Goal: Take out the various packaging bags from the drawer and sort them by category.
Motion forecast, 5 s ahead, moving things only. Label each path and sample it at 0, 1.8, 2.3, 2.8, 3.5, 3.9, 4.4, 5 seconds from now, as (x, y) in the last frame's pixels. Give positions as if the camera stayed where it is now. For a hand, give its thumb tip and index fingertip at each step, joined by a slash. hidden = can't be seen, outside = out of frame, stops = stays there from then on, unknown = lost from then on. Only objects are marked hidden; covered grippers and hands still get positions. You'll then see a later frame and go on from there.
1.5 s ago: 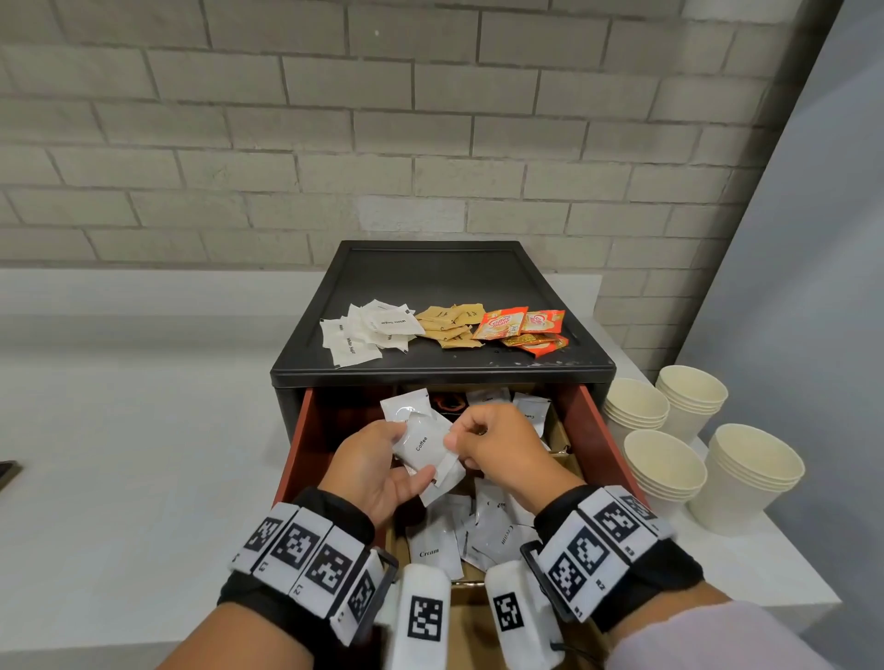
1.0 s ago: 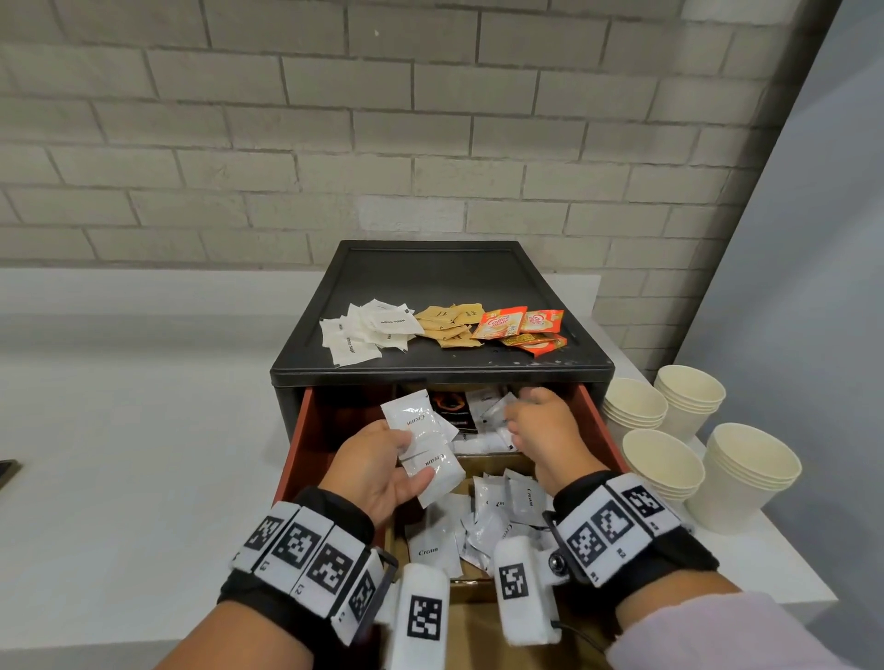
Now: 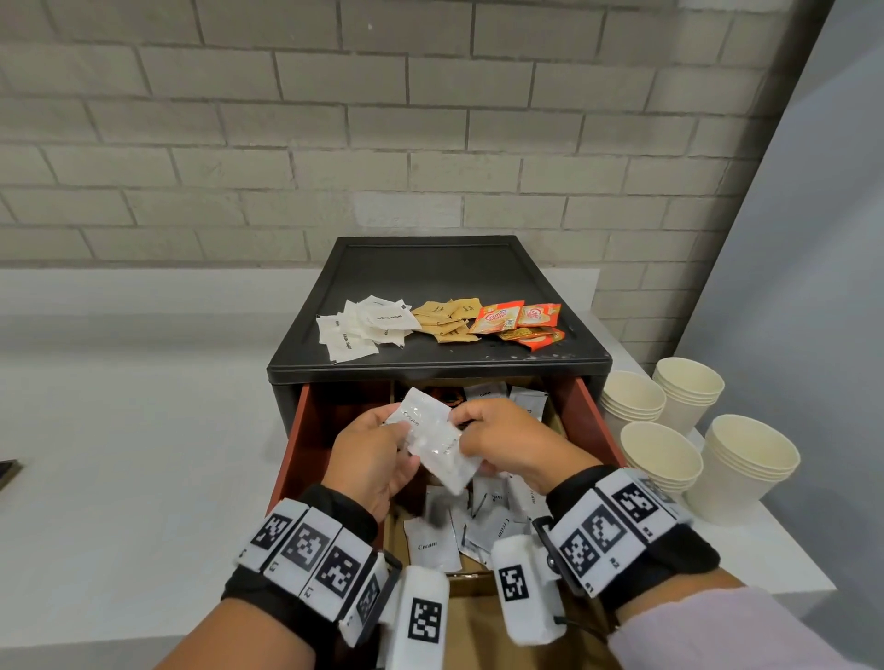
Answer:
bunch of black Kopiko coffee sachets: (434, 404) (434, 404) (400, 399) (398, 399) (392, 398) (410, 396) (458, 487) hidden
left hand: (403, 424)/(411, 406) (407, 427)/(396, 442) (418, 436)/(400, 455) (418, 430)/(408, 451) (404, 433)/(396, 440) (428, 436)/(396, 404) (475, 432)/(496, 429) (465, 418)/(487, 407)
right hand: (460, 446)/(437, 433) (458, 409)/(456, 412) (418, 418)/(428, 417) (401, 414)/(409, 415) (424, 431)/(427, 414) (446, 418)/(431, 395) (428, 453)/(425, 426) (432, 440)/(433, 409)

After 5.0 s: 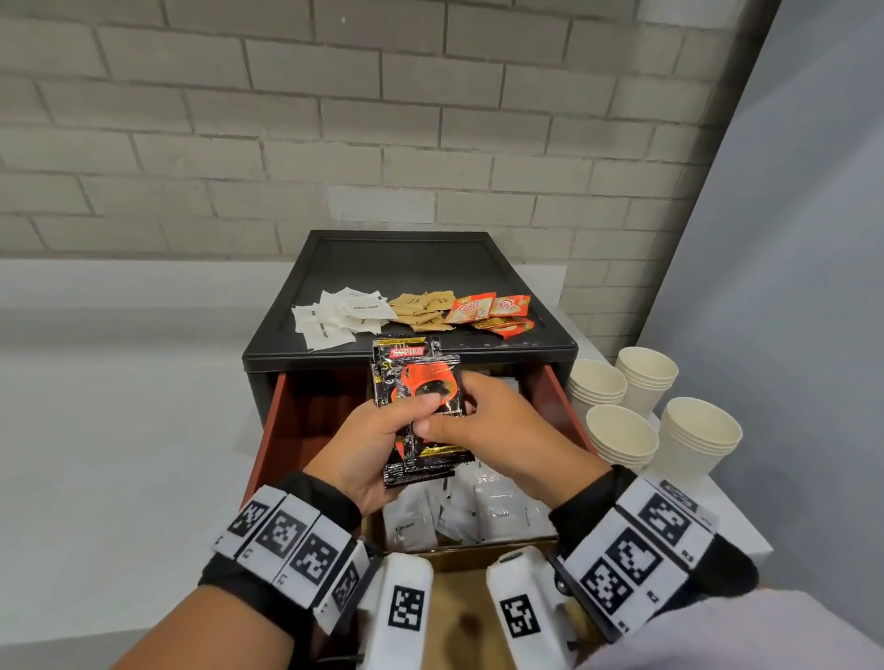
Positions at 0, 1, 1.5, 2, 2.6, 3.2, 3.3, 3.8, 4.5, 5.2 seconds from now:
bunch of black Kopiko coffee sachets: (420, 410) (431, 429) (439, 439) (436, 428) (439, 432) (417, 427) (424, 430) (428, 430) (431, 425) (450, 410)
left hand: (441, 399)/(463, 389) (447, 451)/(463, 425) (451, 418)/(460, 413) (419, 406)/(430, 405) (403, 398)/(425, 402) (424, 402)/(438, 399) (421, 396)/(440, 406) (421, 412)/(432, 404) (423, 413)/(436, 398) (415, 400)/(420, 423)
right hand: (410, 421)/(410, 393) (476, 412)/(459, 395) (441, 410)/(463, 375) (449, 411)/(449, 398) (452, 420)/(454, 402) (379, 448)/(404, 371) (380, 463)/(401, 388) (454, 422)/(447, 391) (470, 411)/(467, 382) (468, 408)/(468, 355)

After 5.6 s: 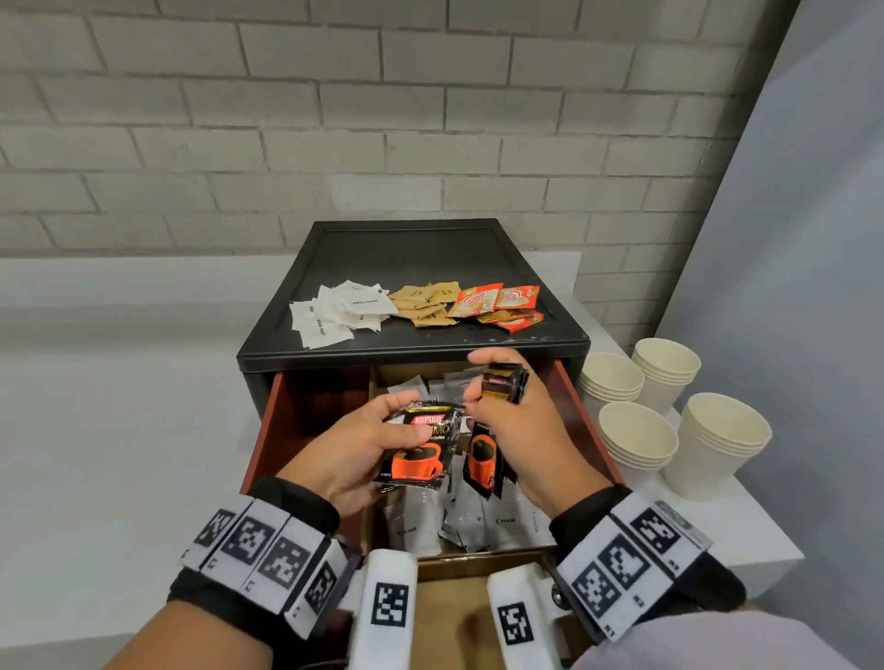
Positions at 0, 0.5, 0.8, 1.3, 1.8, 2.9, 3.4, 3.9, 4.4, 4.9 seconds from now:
bunch of black Kopiko coffee sachets: (445, 442) (447, 442) (450, 449) (478, 435) (489, 421) (588, 557) outside (562, 570) (439, 632) (413, 660)
left hand: (432, 435)/(434, 398) (422, 413)/(412, 377) (435, 410)/(443, 401) (438, 416)/(431, 413) (473, 439)/(464, 388) (576, 577)/(630, 538) (733, 648)/(707, 608) (595, 549)/(565, 520) (404, 599)/(402, 562) (361, 597)/(385, 590)
right hand: (466, 401)/(463, 359) (452, 433)/(444, 385) (424, 449)/(419, 413) (455, 379)/(452, 372) (468, 390)/(464, 336) (527, 474)/(484, 368) (616, 555)/(561, 444) (538, 486)/(529, 467) (445, 577)/(436, 571) (409, 599)/(399, 523)

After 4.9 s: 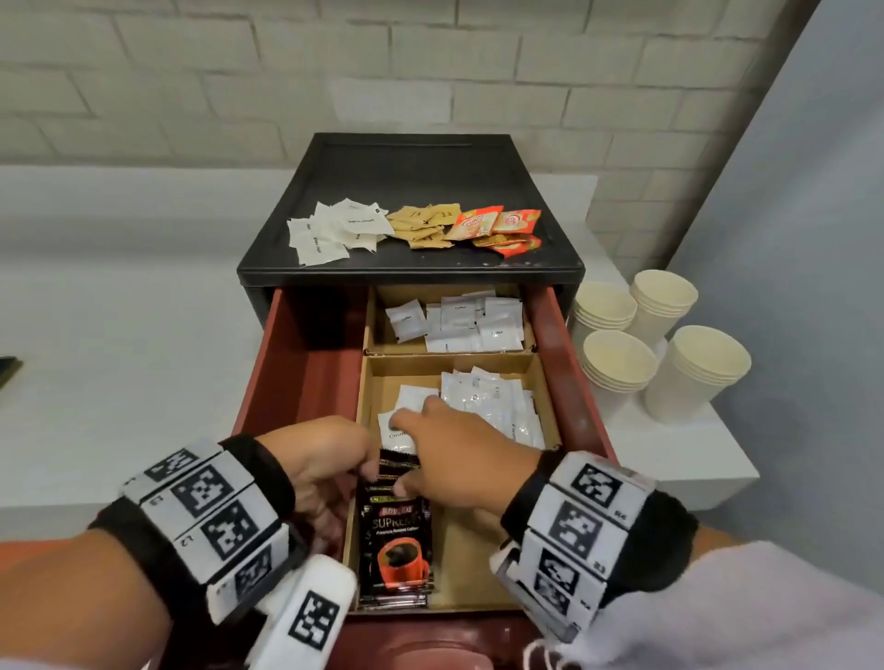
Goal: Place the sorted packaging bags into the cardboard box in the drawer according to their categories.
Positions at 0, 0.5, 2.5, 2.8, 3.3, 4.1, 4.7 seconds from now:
bunch of black Kopiko coffee sachets: (395, 532) (392, 529) (381, 552) stops
bunch of white coffee sachets: (467, 322) (467, 322) (467, 322) (467, 322) (467, 322) (452, 342) (449, 342)
left hand: (353, 482)/(375, 479) (356, 467)/(370, 458) unknown

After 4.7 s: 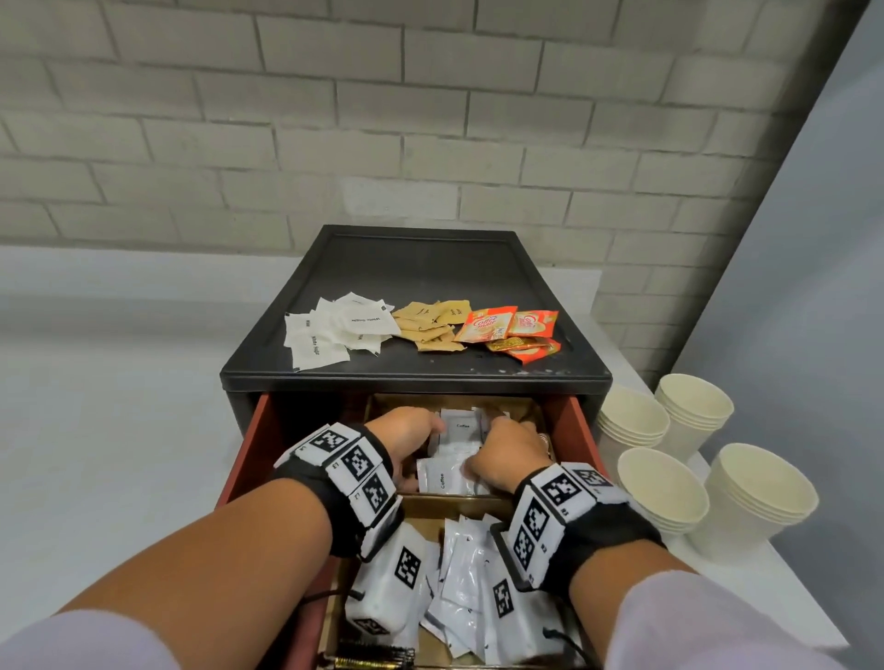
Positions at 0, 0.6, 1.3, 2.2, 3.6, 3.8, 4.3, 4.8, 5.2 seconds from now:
bunch of white coffee sachets: (456, 452) (451, 456) (464, 448) (461, 468) (515, 516) (491, 498) (434, 489) (435, 471) (425, 463)
single white coffee sachet: hidden hidden hidden hidden hidden hidden hidden (460, 530) (443, 636)
left hand: (445, 429)/(444, 434) (454, 437)/(461, 448) (450, 436)/(460, 441) (472, 432)/(473, 454) (428, 571)/(411, 479) (442, 549)/(459, 489) (447, 471)/(475, 470) (432, 455)/(452, 442) (434, 464)/(439, 453)
right hand: (466, 468)/(491, 432) (464, 464)/(474, 428) (451, 438)/(477, 447) (439, 455)/(442, 432) (524, 519)/(557, 459) (488, 506)/(513, 448) (416, 515)/(415, 462) (454, 465)/(433, 458) (457, 477)/(441, 459)

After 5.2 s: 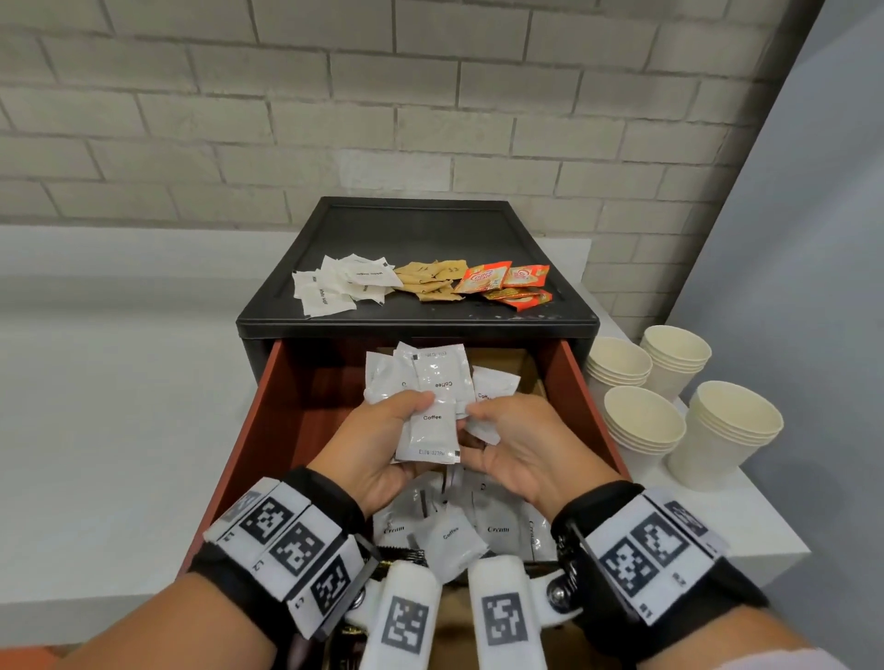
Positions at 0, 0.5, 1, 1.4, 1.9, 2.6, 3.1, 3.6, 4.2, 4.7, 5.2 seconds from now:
bunch of white coffee sachets: (430, 398) (380, 360) (386, 362) (378, 366) (418, 394) (423, 394) (415, 387) (419, 389) (401, 381) (411, 383) (412, 370)
single white coffee sachet: (449, 541) (449, 541) (435, 511) (480, 395) (474, 428) hidden hidden hidden hidden hidden hidden
left hand: (437, 399)/(441, 391) (397, 362)/(394, 349) (405, 362)/(395, 345) (396, 365)/(383, 347) (426, 389)/(430, 361) (437, 397)/(444, 366) (429, 398)/(439, 395) (425, 390)/(431, 365) (408, 384)/(405, 357) (422, 394)/(430, 365) (425, 366)/(439, 353)
right hand: (459, 411)/(443, 395) (432, 485)/(445, 483) (432, 535)/(433, 486) (486, 405)/(466, 360) (476, 345)/(417, 391) (470, 362)/(477, 330) (477, 368)/(467, 366) (427, 405)/(448, 387) (461, 402)/(473, 381) (428, 404)/(432, 380) (393, 420)/(438, 365)

